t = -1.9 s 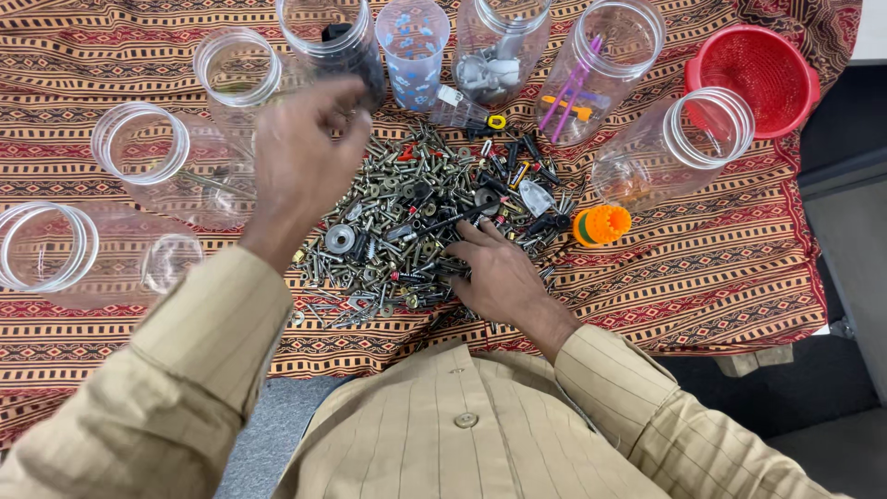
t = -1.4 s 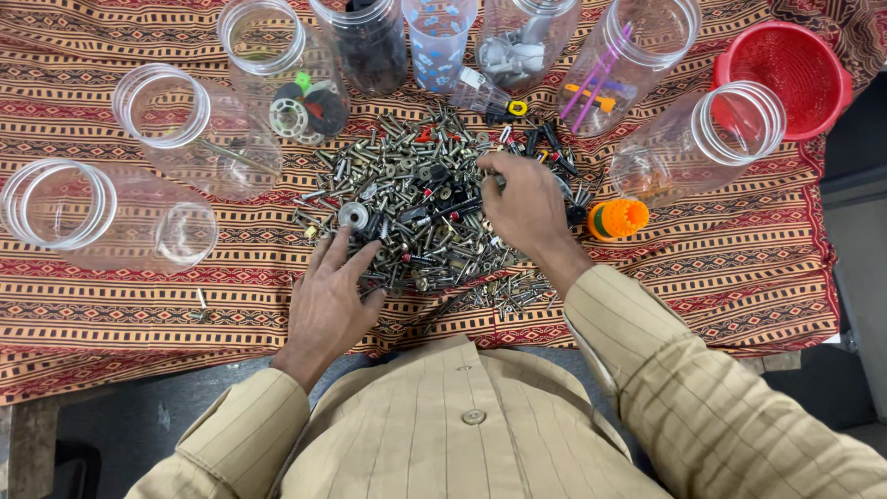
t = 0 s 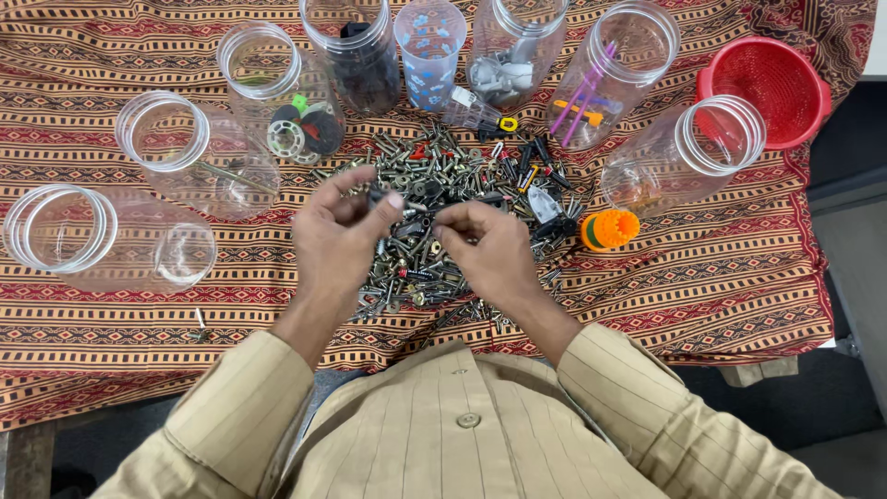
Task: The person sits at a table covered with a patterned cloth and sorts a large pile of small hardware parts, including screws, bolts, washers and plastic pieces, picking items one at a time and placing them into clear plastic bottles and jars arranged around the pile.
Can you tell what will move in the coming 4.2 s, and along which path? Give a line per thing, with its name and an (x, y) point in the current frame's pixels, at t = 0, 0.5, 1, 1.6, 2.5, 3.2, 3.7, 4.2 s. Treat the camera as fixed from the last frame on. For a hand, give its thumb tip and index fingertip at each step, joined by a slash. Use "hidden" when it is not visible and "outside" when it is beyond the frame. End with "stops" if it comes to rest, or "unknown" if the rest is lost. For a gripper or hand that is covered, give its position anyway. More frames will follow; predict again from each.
small black plastic clip: (374, 198) outside hidden hidden hidden hidden hidden hidden
black pen: hidden hidden hidden (396, 218) (652, 74) (609, 81) stops
left hand: (398, 203)/(377, 174) outside (407, 218)/(410, 192) (399, 220)/(404, 225) (393, 227)/(400, 223) (385, 230)/(392, 226) (368, 246)/(374, 240) (392, 239)/(398, 228)
right hand: (442, 234)/(438, 219) (476, 245)/(461, 226) (474, 243)/(460, 226) (432, 237)/(422, 226) (680, 103)/(682, 91) (542, 164)/(546, 141) (512, 188)/(500, 181) (445, 210)/(438, 202)

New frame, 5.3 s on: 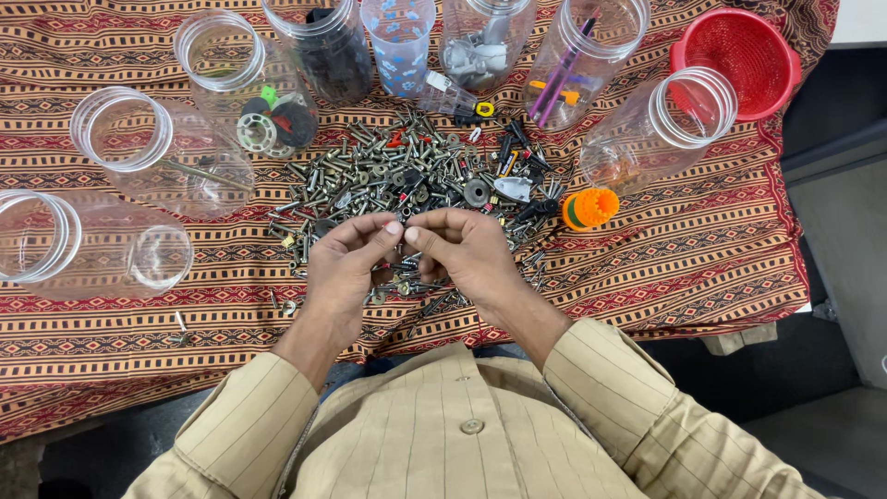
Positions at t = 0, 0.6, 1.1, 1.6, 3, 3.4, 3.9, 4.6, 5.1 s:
small black and red battery: (403, 236) (730, 92) hidden hidden hidden hidden hidden hidden hidden
black plastic bracket: hidden hidden hidden hidden (292, 217) (293, 211) (290, 210) (380, 223) (397, 228)
left hand: (394, 226)/(396, 219) (364, 230)/(364, 216) (304, 218)/(327, 224) (355, 272)/(346, 228) (354, 284)/(351, 266) (291, 220)/(283, 203) (300, 220)/(288, 206) (364, 216)/(379, 219) (372, 223)/(378, 219)
right hand: (413, 235)/(406, 231) (743, 101)/(751, 94) (716, 114)/(728, 85) (474, 250)/(463, 223) (470, 254)/(447, 213) (471, 266)/(449, 232) (467, 265)/(456, 245) (394, 217)/(395, 182) (403, 241)/(402, 210)

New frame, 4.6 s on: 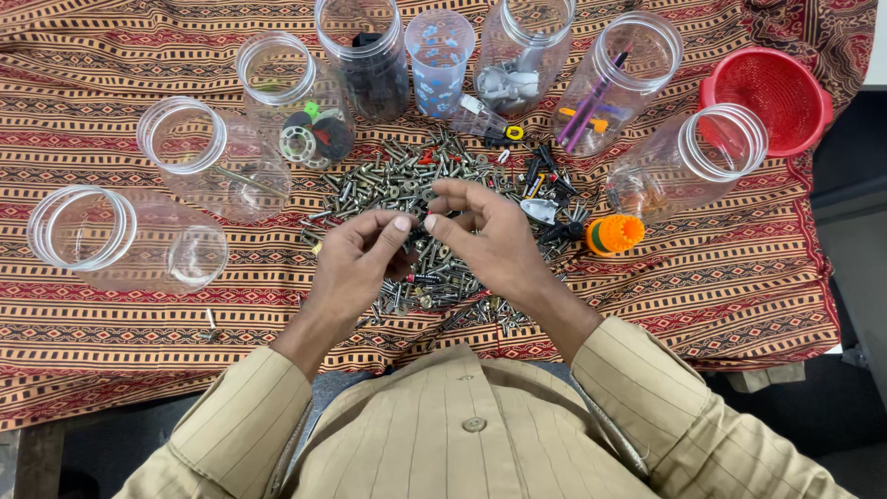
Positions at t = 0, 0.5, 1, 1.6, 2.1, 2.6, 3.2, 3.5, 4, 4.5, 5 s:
black plastic bracket: (417, 227) (432, 233) (431, 234) (419, 196) (380, 21) hidden hidden hidden hidden hidden hidden
shiny silver metal disc: (363, 225) (363, 225) (363, 225) (363, 225) (363, 225) (363, 225) (363, 225) (363, 225) (363, 225) (363, 225) (355, 207)
left hand: (403, 220)/(415, 225) (409, 228)/(414, 224) (411, 234)/(412, 227) (388, 201)/(384, 188) (370, 217)/(373, 209) (361, 224)/(365, 215) (386, 243)/(385, 226) (401, 283)/(404, 255) (383, 298)/(385, 258) (372, 265)/(371, 248) (350, 218)/(341, 201)
right hand: (431, 223)/(434, 190) (437, 246)/(438, 217) (441, 243)/(435, 227) (440, 199)/(435, 189) (405, 31)/(406, 27) (434, 106)/(428, 97) (487, 247)/(485, 231) (484, 286)/(472, 267) (479, 286)/(467, 264) (477, 280)/(451, 255) (463, 231)/(451, 222)

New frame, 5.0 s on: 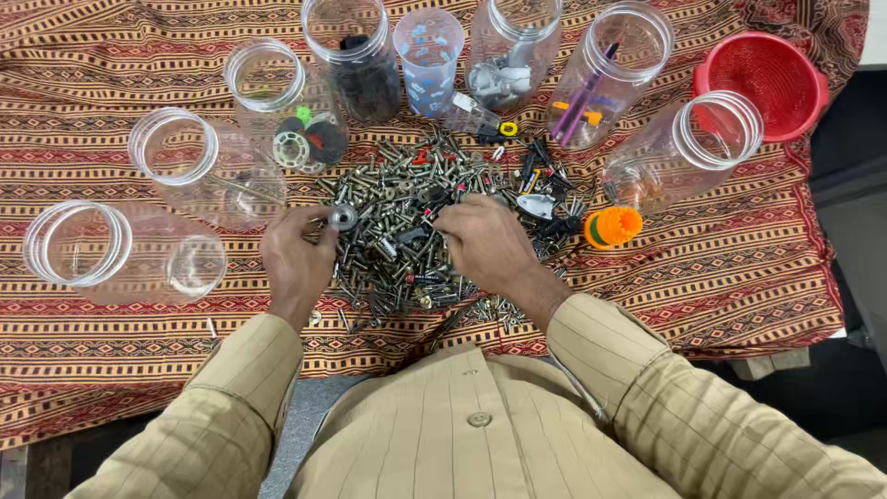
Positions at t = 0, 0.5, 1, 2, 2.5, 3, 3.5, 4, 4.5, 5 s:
shiny silver metal disc: (342, 216) (345, 221) (326, 173) (397, 151) (387, 166) (395, 163) (413, 176) (441, 233) (427, 243) (436, 230)
left hand: (340, 227)/(330, 210) (346, 240)/(344, 226) (345, 191)/(330, 182) (395, 159)/(397, 150) (367, 164)/(377, 169) (384, 173)/(391, 157) (388, 205)/(385, 185) (389, 290)/(363, 224) (378, 272)/(366, 233) (377, 282)/(369, 238)
right hand: (455, 234)/(443, 226) (461, 261)/(449, 249) (463, 263)/(452, 251) (427, 155)/(419, 143) (416, 168)/(409, 163) (419, 165)/(407, 165) (429, 189)/(426, 182) (457, 233)/(447, 234) (442, 250)/(436, 246) (451, 236)/(443, 232)

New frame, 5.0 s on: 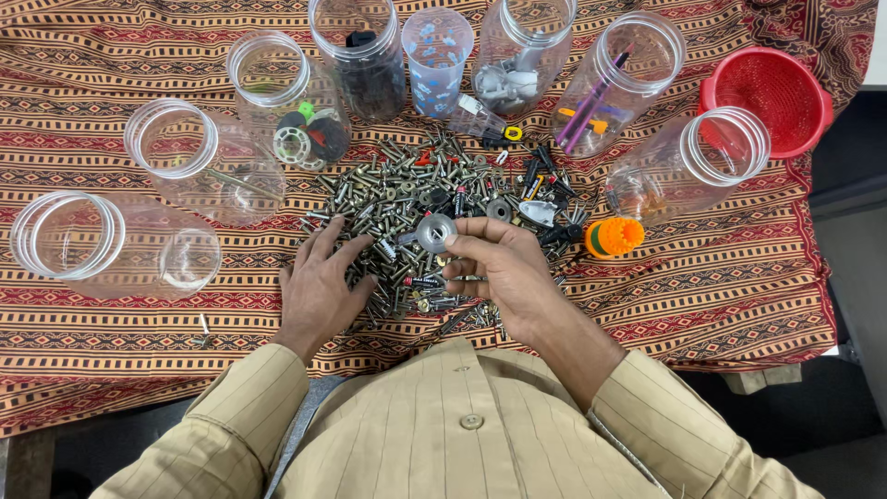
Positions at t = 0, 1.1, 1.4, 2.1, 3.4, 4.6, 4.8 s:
shiny silver metal disc: (437, 233) (760, 111) (712, 134) (618, 179) stops
dark grey metal disc: (499, 211) (499, 211) (499, 211) (499, 211) (535, 182) (637, 155) (637, 155)
left hand: (373, 283)/(366, 239) (370, 277)/(367, 235) (369, 277)/(366, 235) (364, 272)/(362, 237) (361, 282)/(358, 259) (361, 277)/(358, 266) (355, 272)/(353, 264)
right hand: (451, 239)/(443, 235) (763, 126)/(776, 125) (767, 128)/(787, 123) (513, 257)/(516, 228) (539, 180)/(540, 169) (589, 185)/(591, 171) (533, 209)/(534, 184)

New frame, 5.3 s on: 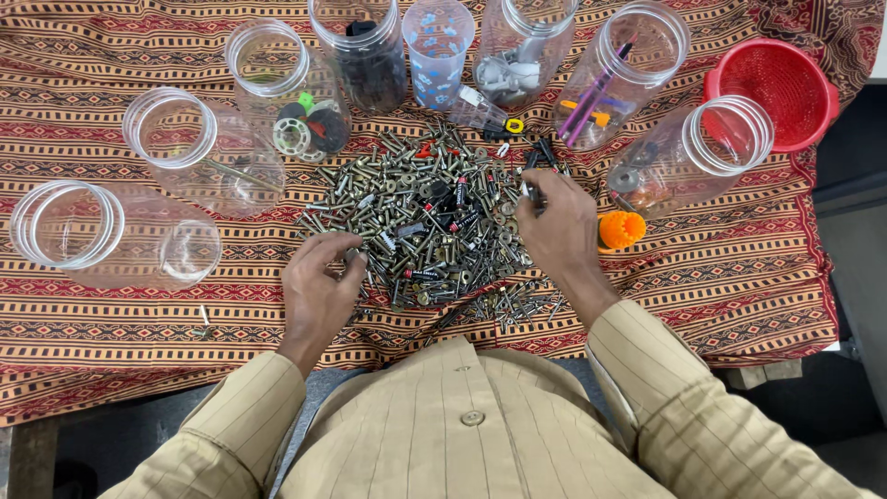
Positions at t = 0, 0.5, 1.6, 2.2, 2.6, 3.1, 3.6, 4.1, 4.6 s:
white plastic cover piece: (529, 193) (455, 237) outside hidden hidden hidden hidden hidden hidden
left hand: (362, 254)/(360, 239) (466, 269)/(455, 216) (379, 297)/(381, 226) (381, 287)/(382, 226) (380, 284)/(379, 226) (378, 278)/(375, 220) (373, 305)/(350, 269) (380, 270)/(380, 251) (398, 305)/(392, 285)
right hand: (526, 198)/(527, 175) (465, 223)/(462, 204) outside (462, 263)/(454, 230) (479, 262)/(451, 235) (477, 260)/(451, 231) (521, 256)/(510, 223) (524, 274)/(519, 246) (483, 251)/(478, 226)

